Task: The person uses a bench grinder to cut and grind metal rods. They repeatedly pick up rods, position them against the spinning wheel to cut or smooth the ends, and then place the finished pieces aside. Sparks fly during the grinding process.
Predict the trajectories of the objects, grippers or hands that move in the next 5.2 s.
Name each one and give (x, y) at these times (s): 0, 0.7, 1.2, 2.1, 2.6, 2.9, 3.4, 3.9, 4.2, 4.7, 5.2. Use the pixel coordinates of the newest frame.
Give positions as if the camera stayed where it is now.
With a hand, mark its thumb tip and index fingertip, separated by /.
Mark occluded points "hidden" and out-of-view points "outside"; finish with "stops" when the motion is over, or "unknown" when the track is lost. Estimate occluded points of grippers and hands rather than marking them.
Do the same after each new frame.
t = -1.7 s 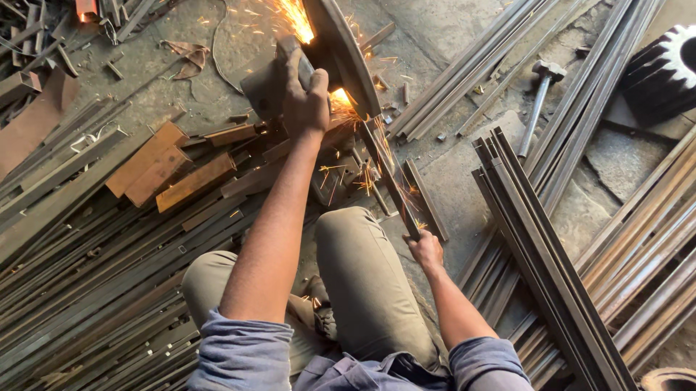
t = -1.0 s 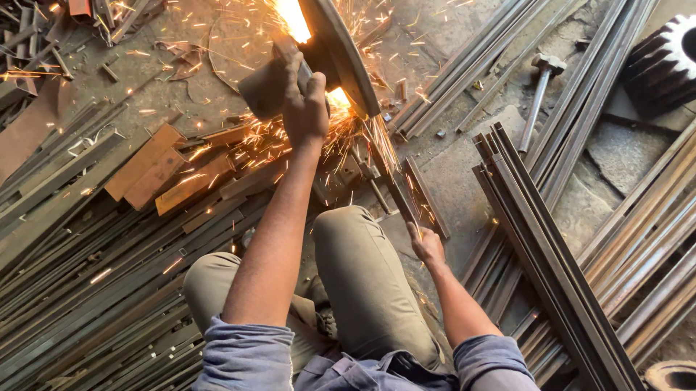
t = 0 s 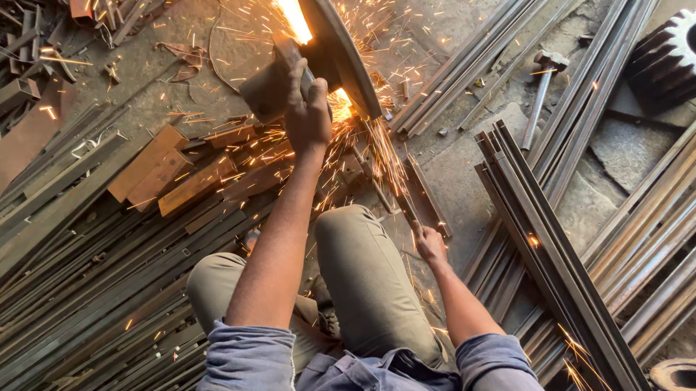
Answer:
chop saw head with cutting wheel: (316, 65) (322, 63) (324, 67) (317, 55) (315, 56) (319, 55) (319, 55) (313, 51) (311, 52) (312, 55) (306, 57)
steel angle rod: (394, 179) (394, 176) (395, 177) (397, 179) (424, 193) (427, 196) (424, 189) (419, 191) (434, 191) (404, 198) (395, 182)
left hand: (318, 81)/(302, 59) (324, 80)/(308, 58) (330, 85)/(312, 62) (322, 46)/(299, 31) (318, 40)/(294, 26) (319, 43)/(297, 31) (321, 42)/(296, 28) (316, 41)/(291, 27) (314, 41)/(289, 28) stops
right hand: (414, 221)/(419, 236) (415, 219)/(418, 232) (417, 221)/(420, 234) (416, 237)/(429, 228) (446, 230)/(439, 243) (445, 232)/(444, 251) (440, 233)/(446, 248) (436, 240)/(445, 242) (445, 245)/(450, 251) (422, 242)/(425, 262) (409, 211)/(407, 215)

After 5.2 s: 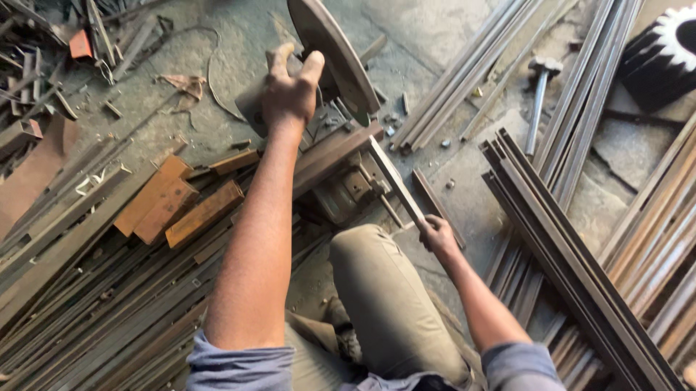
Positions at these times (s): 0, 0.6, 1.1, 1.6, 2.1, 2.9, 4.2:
chop saw head with cutting wheel: (312, 67) (314, 64) (316, 68) (318, 70) (317, 67) (322, 67) (344, 80)
steel angle rod: (402, 191) (395, 188) (399, 190) (400, 191) (406, 191) (404, 183) (469, 270)
left hand: (319, 53)/(289, 42) (320, 55)/(287, 41) (325, 64)/(291, 46) (327, 66)/(293, 48) (327, 66)/(293, 49) (330, 67)/(297, 49) (344, 76)/(315, 59)
right hand: (419, 219)/(417, 224) (415, 226)/(420, 229) (415, 225)/(420, 228) (417, 225)/(420, 227) (420, 223)/(424, 225) (417, 209)/(417, 207) (492, 365)/(504, 369)

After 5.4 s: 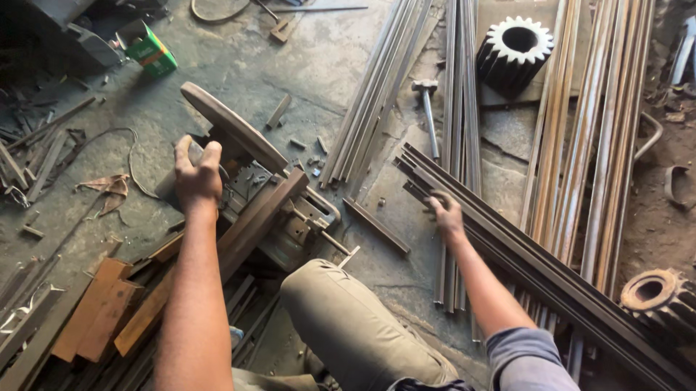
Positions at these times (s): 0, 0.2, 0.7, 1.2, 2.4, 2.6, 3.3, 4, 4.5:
chop saw head with cutting wheel: (220, 142) (217, 141) (215, 136) (220, 129) (217, 126) (215, 127) (216, 128) (214, 135) (209, 138)
short rusty angle iron piece: (376, 226) (376, 226) (376, 226) (376, 226) (376, 226) (371, 222) (368, 228) (360, 250) (360, 250)
long dark steel angle rod: hidden hidden hidden (524, 274) (516, 292) (516, 292) (516, 292) (509, 287) (436, 269)
left hand: (214, 144)/(186, 136) (210, 143)/(184, 134) (206, 138)/(181, 129) (211, 135)/(185, 126) (205, 134)/(180, 124) (204, 133)/(180, 124) (206, 131)/(180, 123) (206, 134)/(177, 126) (207, 136)/(178, 131)
right hand: (432, 197)/(431, 190) (449, 222)/(446, 219) (450, 227)/(462, 212) (445, 219)/(467, 197) (429, 222)/(413, 232) (392, 234)/(396, 236) (392, 255)/(384, 242) (431, 250)/(432, 237) (355, 228)/(352, 219)

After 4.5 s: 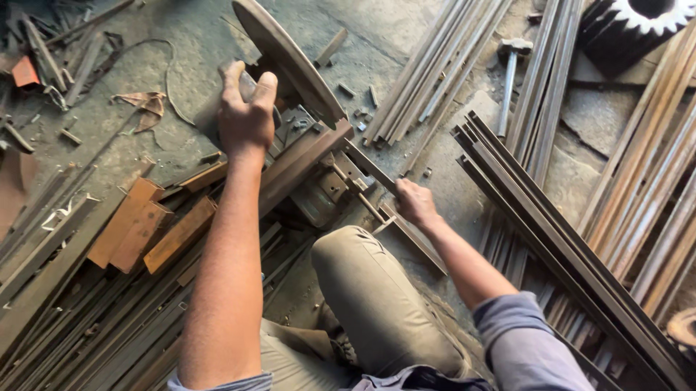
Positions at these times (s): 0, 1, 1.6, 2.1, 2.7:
long dark steel angle rod: (478, 264) (457, 255) (443, 256) (439, 258) (439, 264)
left hand: (269, 74)/(237, 61) (266, 73)/(234, 60) (262, 77)/(233, 62) (274, 102)/(239, 81) (275, 112)/(245, 87)
right hand: (398, 198)/(398, 189) (421, 231)/(433, 229) (408, 231)/(419, 233) (403, 230)/(414, 232) (398, 231)/(409, 233)

